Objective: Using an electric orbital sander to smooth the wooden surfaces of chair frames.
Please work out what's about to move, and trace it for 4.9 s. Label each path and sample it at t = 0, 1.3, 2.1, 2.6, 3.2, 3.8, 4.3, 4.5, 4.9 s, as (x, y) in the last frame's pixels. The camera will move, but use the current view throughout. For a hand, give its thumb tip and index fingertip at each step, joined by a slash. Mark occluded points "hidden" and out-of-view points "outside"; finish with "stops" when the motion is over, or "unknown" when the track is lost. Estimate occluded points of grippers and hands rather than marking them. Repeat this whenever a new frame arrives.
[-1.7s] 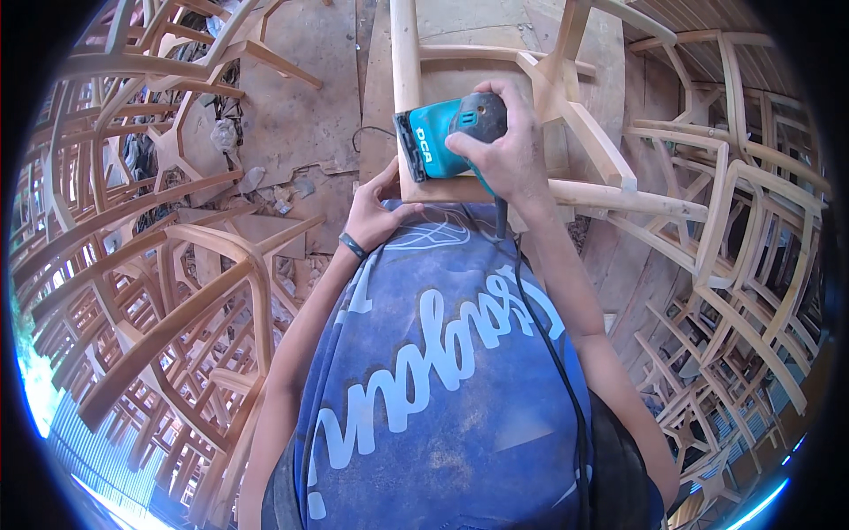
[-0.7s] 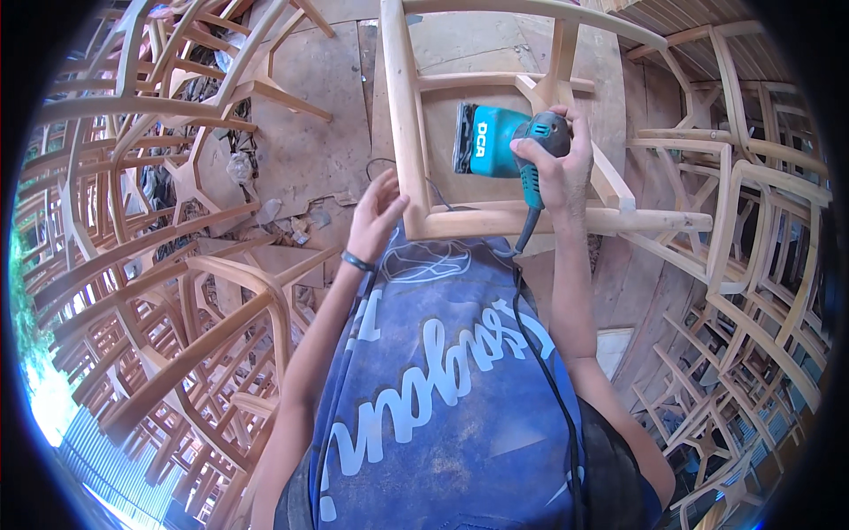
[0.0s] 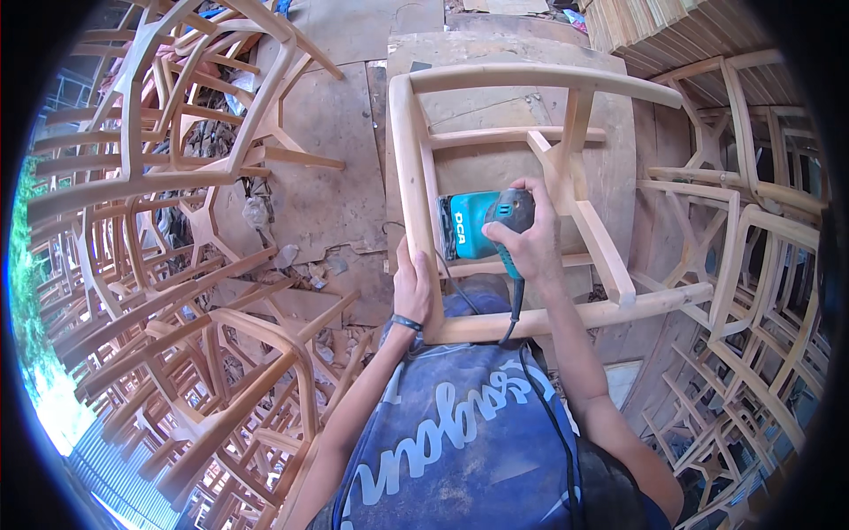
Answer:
teal electric orbital sander: (483, 224) (432, 136) (435, 89) (424, 125) (459, 190) (411, 147) (536, 262) (565, 279) (504, 220)
wooden chair frame: (562, 175) (543, 143) (525, 164) (548, 153) (555, 153) (539, 157) (544, 169) (544, 169) (531, 164)
left hand: (419, 250)/(409, 237) (425, 254)/(409, 234) (426, 251)/(411, 232) (421, 255)/(408, 234) (415, 252)/(409, 234) (414, 250)/(411, 234) (408, 153)/(400, 116) (408, 108)/(405, 80) (432, 280)/(424, 242)
right hand: (491, 226)/(513, 190) (435, 116)/(448, 90) (439, 68)/(446, 54) (439, 107)/(443, 85) (476, 181)/(480, 152) (400, 118)/(407, 89) (542, 274)/(577, 234) (574, 299)/(615, 264) (521, 226)/(549, 183)

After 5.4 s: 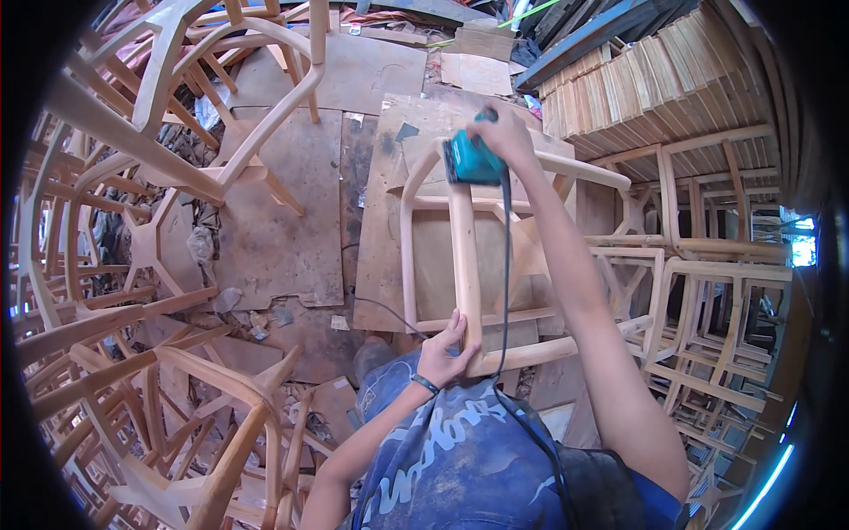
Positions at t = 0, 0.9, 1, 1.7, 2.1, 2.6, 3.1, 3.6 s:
teal electric orbital sander: (474, 155) (589, 382) (600, 433) (533, 416) (548, 413) (566, 414) (544, 372) (512, 376)
wooden chair frame: (527, 241) (541, 240) (547, 246) (565, 256) (544, 260) (549, 216) stops
left hand: (477, 347)/(464, 314) (467, 180)/(467, 152) (474, 247)/(478, 220) (567, 310)/(557, 296) (568, 282)/(565, 286) (594, 241)/(592, 244) (611, 357)/(608, 343) (483, 377)/(490, 370)
right hand: (471, 128)/(486, 111) (607, 399)/(635, 378) (616, 447)/(638, 436) (548, 415)/(553, 413) (558, 407)/(562, 406) (575, 409)/(581, 406) (552, 369)/(560, 356) (512, 368)/(519, 349)

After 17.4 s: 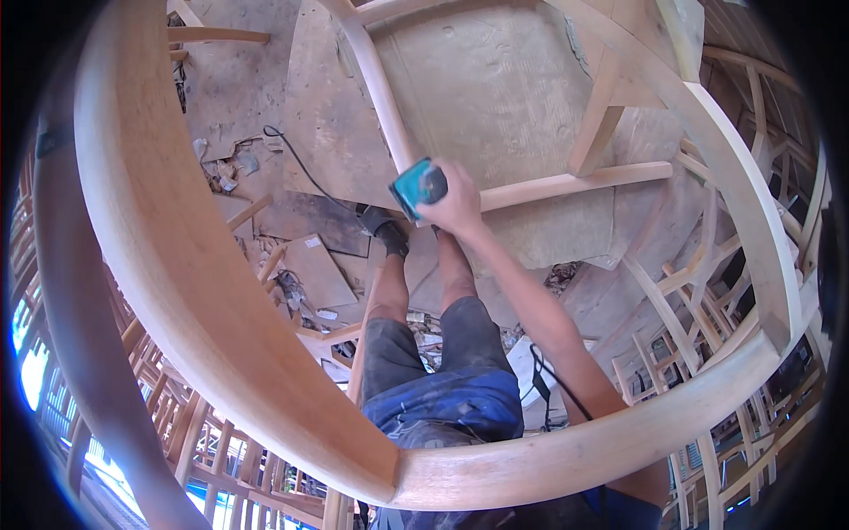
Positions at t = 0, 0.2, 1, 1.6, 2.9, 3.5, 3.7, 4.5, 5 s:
teal electric orbital sander: (419, 189) (410, 157) (438, 162) (434, 158) (433, 187) (504, 288) (468, 270) (411, 139) (398, 68)
right hand: (416, 184)/(431, 147) (412, 164)/(425, 127) (448, 164)/(454, 134) (453, 163)/(455, 140) (433, 213)/(453, 177) (496, 298)/(528, 279) (467, 288)/(500, 269) (423, 141)/(436, 109) (413, 61)/(418, 39)

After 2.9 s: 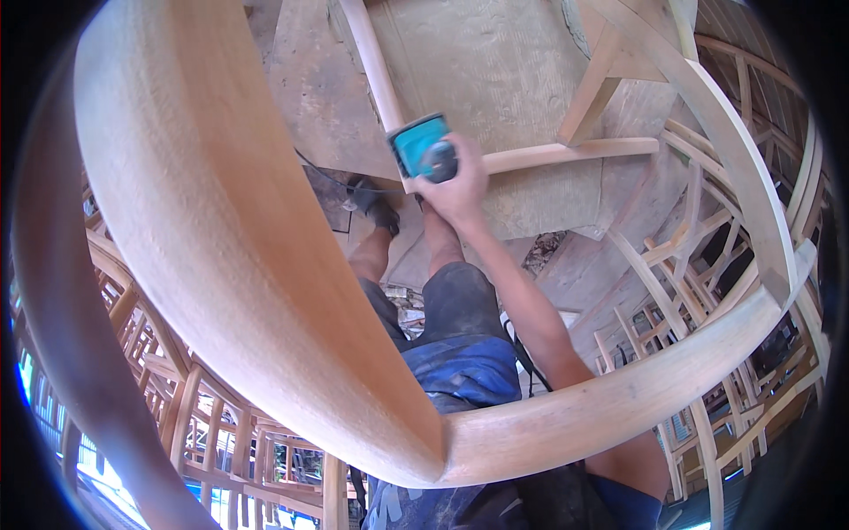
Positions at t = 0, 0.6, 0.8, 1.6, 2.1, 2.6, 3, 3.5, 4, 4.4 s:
teal electric orbital sander: (424, 151) (498, 251) (461, 234) (400, 105) (386, 36) (394, 55) (391, 62) (396, 46) (408, 103) (375, 11)
wooden chair frame: (626, 46) (626, 46) (626, 46) (626, 46) (625, 48) (624, 45) (618, 41) (627, 46) (625, 31) (630, 25)
left hand: (291, 75)/(286, 53) (395, 176)/(418, 164) (350, 34)/(360, 11) (150, 57)/(163, 37) (312, 34)/outside (293, 35)/(152, 24) (270, 40)/(154, 20) (290, 24)/(155, 28) (247, 54)/(153, 17) (329, 20)/(172, 15)
right hand: (423, 177)/(445, 141) (490, 262)/(522, 243) (460, 253)/(494, 233) (412, 107)/(425, 76) (402, 29)/(407, 8) (413, 48)/(417, 26) (412, 57)/(415, 34) (403, 40)/(410, 17) (410, 100)/(416, 69) (390, 9)/outside

